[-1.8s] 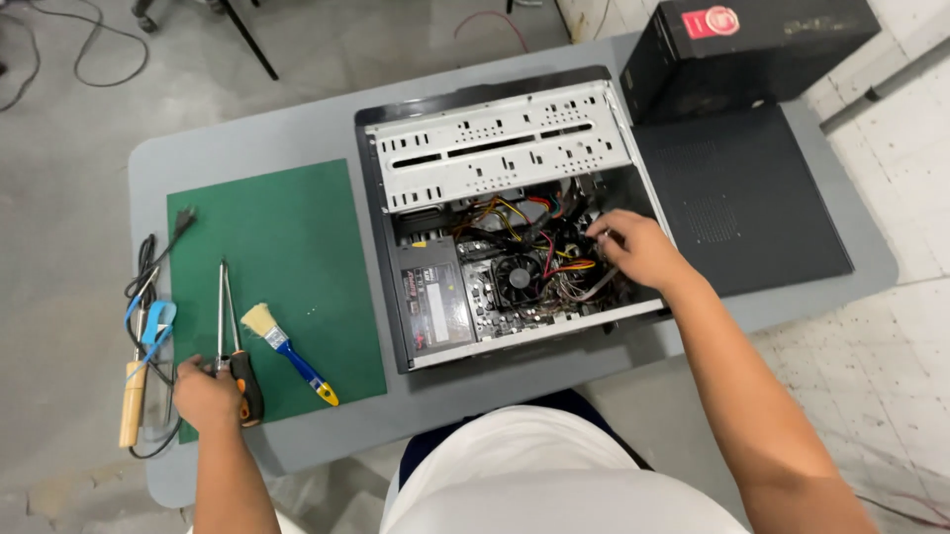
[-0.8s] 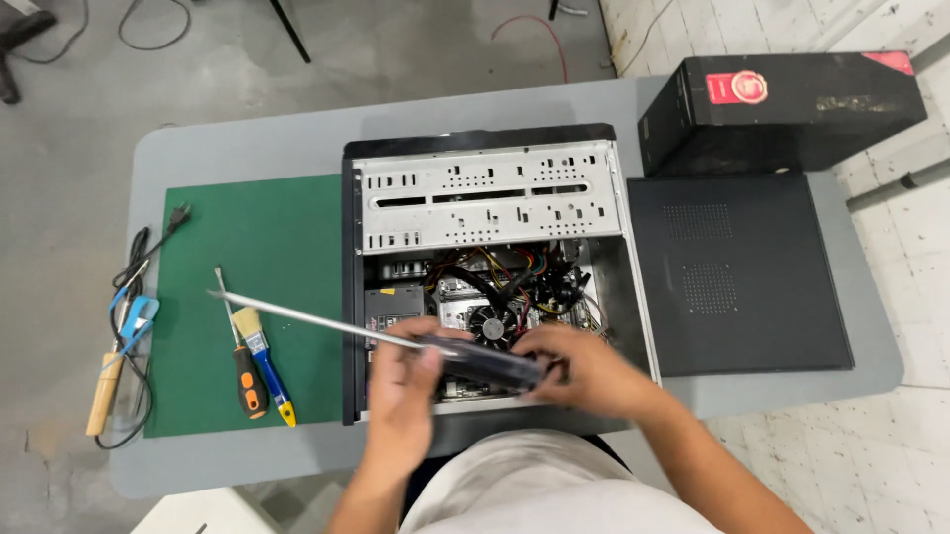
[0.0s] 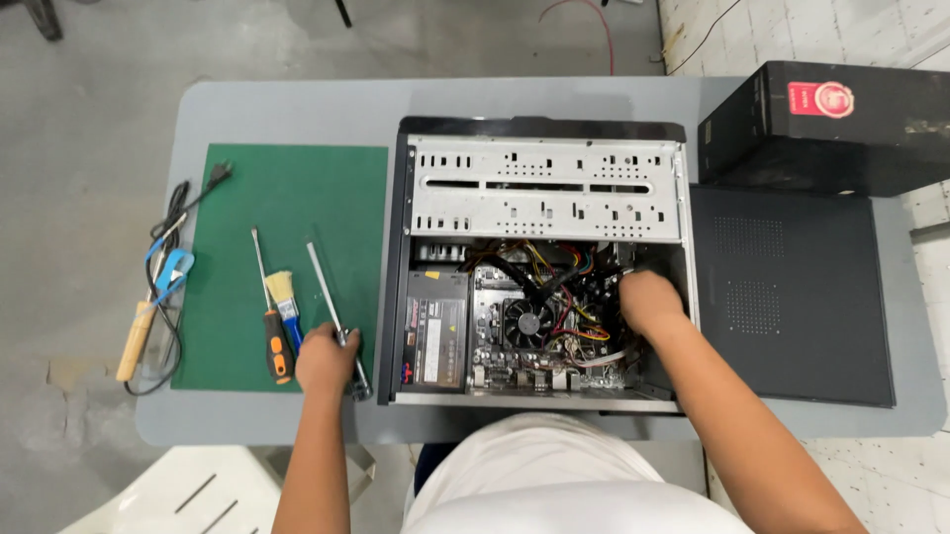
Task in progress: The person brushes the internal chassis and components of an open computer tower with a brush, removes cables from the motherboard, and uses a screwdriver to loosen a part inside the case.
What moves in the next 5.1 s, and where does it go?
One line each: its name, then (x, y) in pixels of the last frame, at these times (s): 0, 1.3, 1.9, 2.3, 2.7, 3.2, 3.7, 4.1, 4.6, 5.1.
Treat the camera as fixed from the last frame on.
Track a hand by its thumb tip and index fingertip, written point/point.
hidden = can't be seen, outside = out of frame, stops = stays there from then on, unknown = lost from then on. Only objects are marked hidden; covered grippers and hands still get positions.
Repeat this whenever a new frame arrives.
long screwdriver with black and clear handle: (338, 326) (353, 346) stops
orange and black screwdriver: (272, 314) (224, 333) (181, 347) stops
blue and yellow paintbrush: (289, 319) (289, 319) (296, 329) (301, 335) (672, 476) (721, 531) (738, 409) (740, 448) (684, 445) outside
coiled black SATA cable: (612, 291) (732, 348) (785, 306) (699, 356) (588, 390) (598, 376) (544, 335) (571, 343) (586, 401) (552, 390)
left hand: (357, 336)/(339, 335) (261, 358)/(224, 351) (336, 337)/(300, 326) (316, 342)/(322, 339) (566, 361)/(586, 370) (622, 391)/(641, 341) (526, 331)/(493, 317) (583, 331)/(586, 289) (607, 405)/(620, 376) (566, 398)/(556, 273)
right hand: (635, 293)/(637, 299) (736, 377)/(716, 391) (880, 358)/(799, 384) (715, 393)/(715, 395) (579, 435)/(619, 419) (566, 427)/(549, 396) (718, 403)/(712, 359) (668, 403)/(626, 368) (672, 409)/(646, 377) outside

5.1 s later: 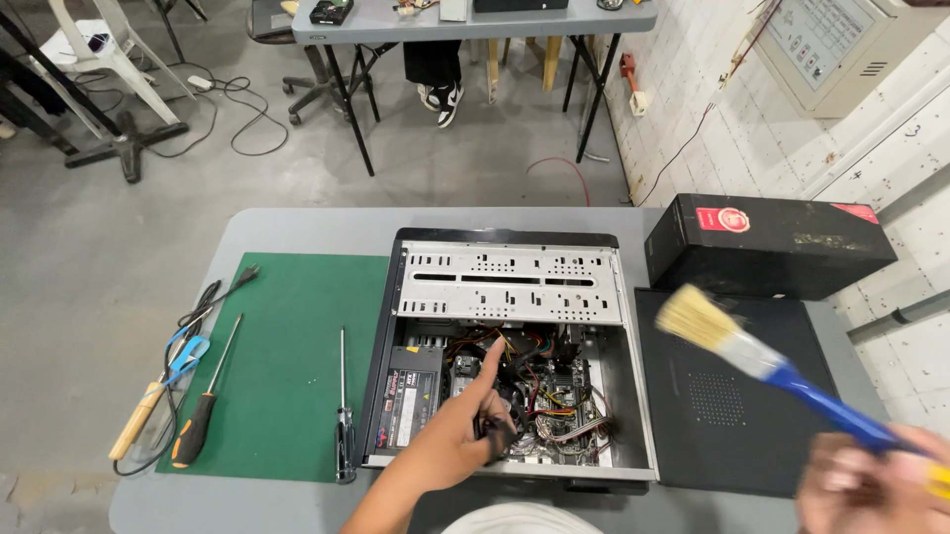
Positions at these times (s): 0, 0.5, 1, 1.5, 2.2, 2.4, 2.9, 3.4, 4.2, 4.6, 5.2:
blue and yellow paintbrush: (794, 383) (653, 465) (606, 451) (679, 405) (619, 434) (670, 410) (620, 405) (632, 450) (588, 442) (603, 446) (573, 459)
coiled black SATA cable: (497, 430) (520, 458) (496, 447) (491, 421) (484, 438) (482, 423) (469, 416) (505, 433) (500, 416) (513, 424) (504, 418)
left hand: (508, 436)/(501, 339) (536, 449)/(491, 339) (498, 453)/(514, 354) (509, 402)/(524, 365) (527, 417)/(540, 378) (513, 404)/(519, 362) (508, 401)/(518, 357) (489, 428)/(542, 372) (496, 400)/(522, 354) (497, 426)/(533, 371) (485, 431)/(488, 338)
right hand: (896, 454)/(898, 446) (632, 453)/(657, 371) (587, 447)/(567, 467) (657, 375)/(616, 381) (590, 420)/(557, 437) (640, 392)/(627, 430) (589, 386)/(573, 409) (635, 457)/(609, 479) (573, 441)/(566, 459) (603, 473)/(587, 489) (574, 504)/(574, 504)

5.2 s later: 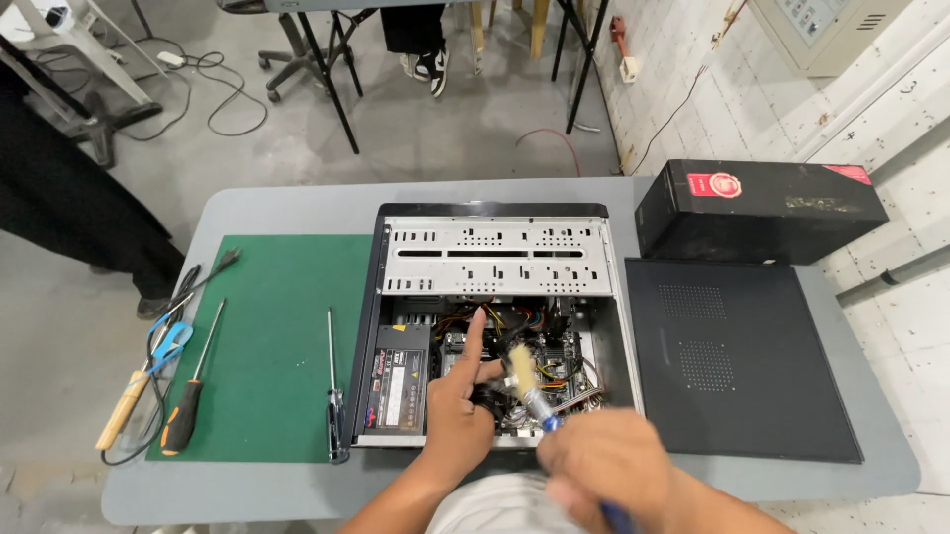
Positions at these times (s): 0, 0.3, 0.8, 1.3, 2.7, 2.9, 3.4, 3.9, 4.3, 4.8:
blue and yellow paintbrush: (561, 438) (566, 462) (572, 458) (672, 435) (562, 427) (589, 417) (686, 291) (671, 348) (669, 377) (504, 367)
coiled black SATA cable: (493, 398) (516, 384) (506, 387) (502, 410) (518, 376) (539, 374) (667, 300) (640, 282) stops
left hand: (474, 411)/(474, 318) (520, 407)/(495, 327) (519, 414)/(496, 322) (496, 418)/(511, 329) (510, 382)/(529, 330) (536, 405)/(546, 345) (468, 398)/(474, 370) (366, 368)/(365, 342) (382, 378)/(358, 338) (508, 427)/(519, 433)
right hand: (560, 487)/(562, 484) (567, 515)/(570, 500) (585, 506)/(582, 500) (678, 446)/(655, 468) (515, 431)/(539, 404) (557, 410)/(553, 390) (678, 298)/(683, 298) (649, 354)/(664, 343) (652, 394)/(652, 362) (510, 398)/(483, 356)

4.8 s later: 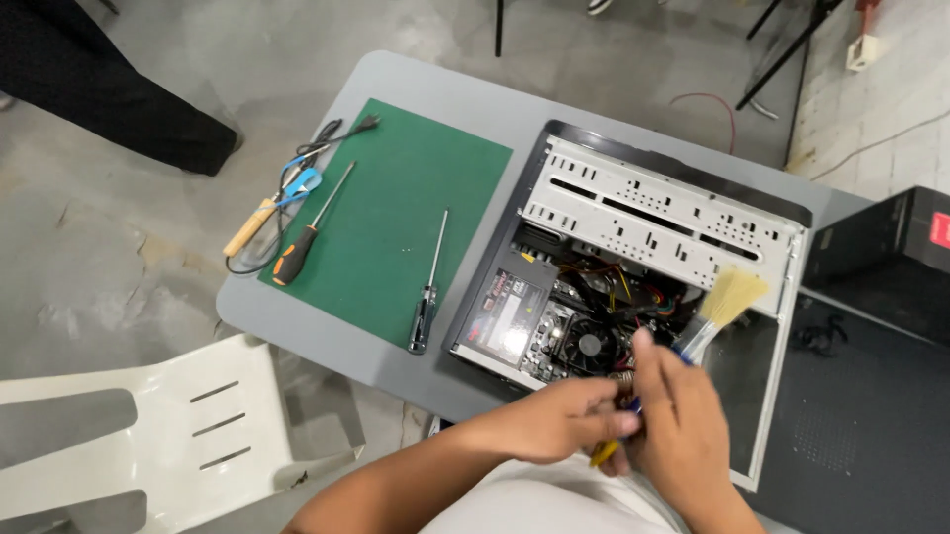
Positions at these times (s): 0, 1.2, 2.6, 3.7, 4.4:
long screwdriver with black and clear handle: (430, 288) (415, 254) (913, 246) (905, 242) (914, 247)
blue and yellow paintbrush: (671, 363) (409, 256) stops
left hand: (636, 422)/(638, 429) (414, 274)/(408, 277) (713, 273)/(682, 299) (721, 274)/(695, 296) (722, 273)/(695, 296)
right hand: (641, 390)/(641, 338) (605, 396)/(612, 405) outside outside outside

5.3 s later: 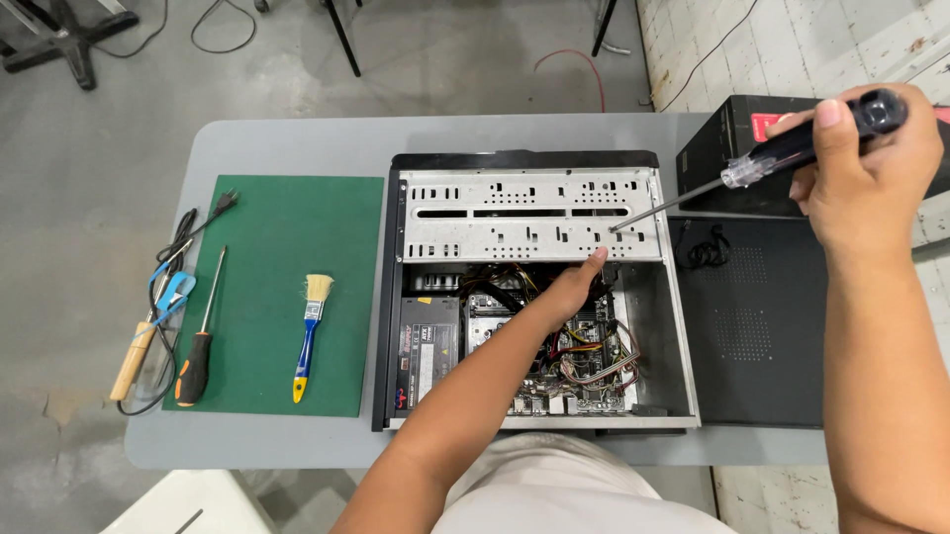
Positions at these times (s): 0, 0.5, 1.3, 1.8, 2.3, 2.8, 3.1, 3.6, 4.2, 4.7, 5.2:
long screwdriver with black and clear handle: (745, 171) (742, 172) (734, 169) (720, 171) (660, 168) (662, 160) (670, 163) (687, 142) (689, 152) (676, 158) (685, 150)
right hand: (830, 93)/(847, 115) (828, 97)/(850, 118) (805, 94)/(817, 112) (773, 101)/(796, 114) (659, 135)/(730, 107) (692, 150)/(682, 124) (674, 138)/(717, 110) (772, 56)/(753, 26) (730, 66)/(756, 46) (696, 103)/(736, 64) (765, 73)/(726, 27)

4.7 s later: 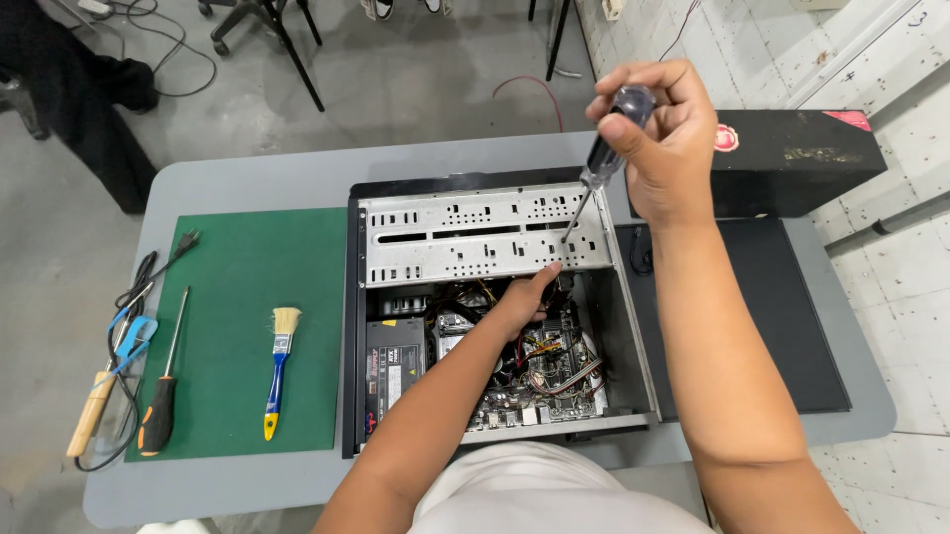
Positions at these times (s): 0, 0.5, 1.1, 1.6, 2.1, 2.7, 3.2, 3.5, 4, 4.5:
long screwdriver with black and clear handle: (597, 171) (604, 163) (699, 244) (645, 260) (623, 199) (687, 171) (692, 228) (568, 341) (542, 314) (567, 329)
left hand: (557, 263)/(557, 283) (559, 265)/(559, 285) (563, 264)/(550, 290) (558, 265)/(548, 290) (557, 264)/(544, 291) (571, 271)/(545, 285) (570, 289)/(551, 297) (542, 358)/(544, 353) (516, 365)/(520, 359) (515, 370)/(519, 361)
right hand: (605, 121)/(637, 86) (656, 93)/(626, 56) (572, 199)/(569, 179) (564, 250)/(558, 231) (608, 210)/(598, 198) (658, 163)/(663, 159) (712, 206)/(725, 210) (558, 368)/(566, 347) (535, 317)/(523, 308) (577, 379)/(566, 365)

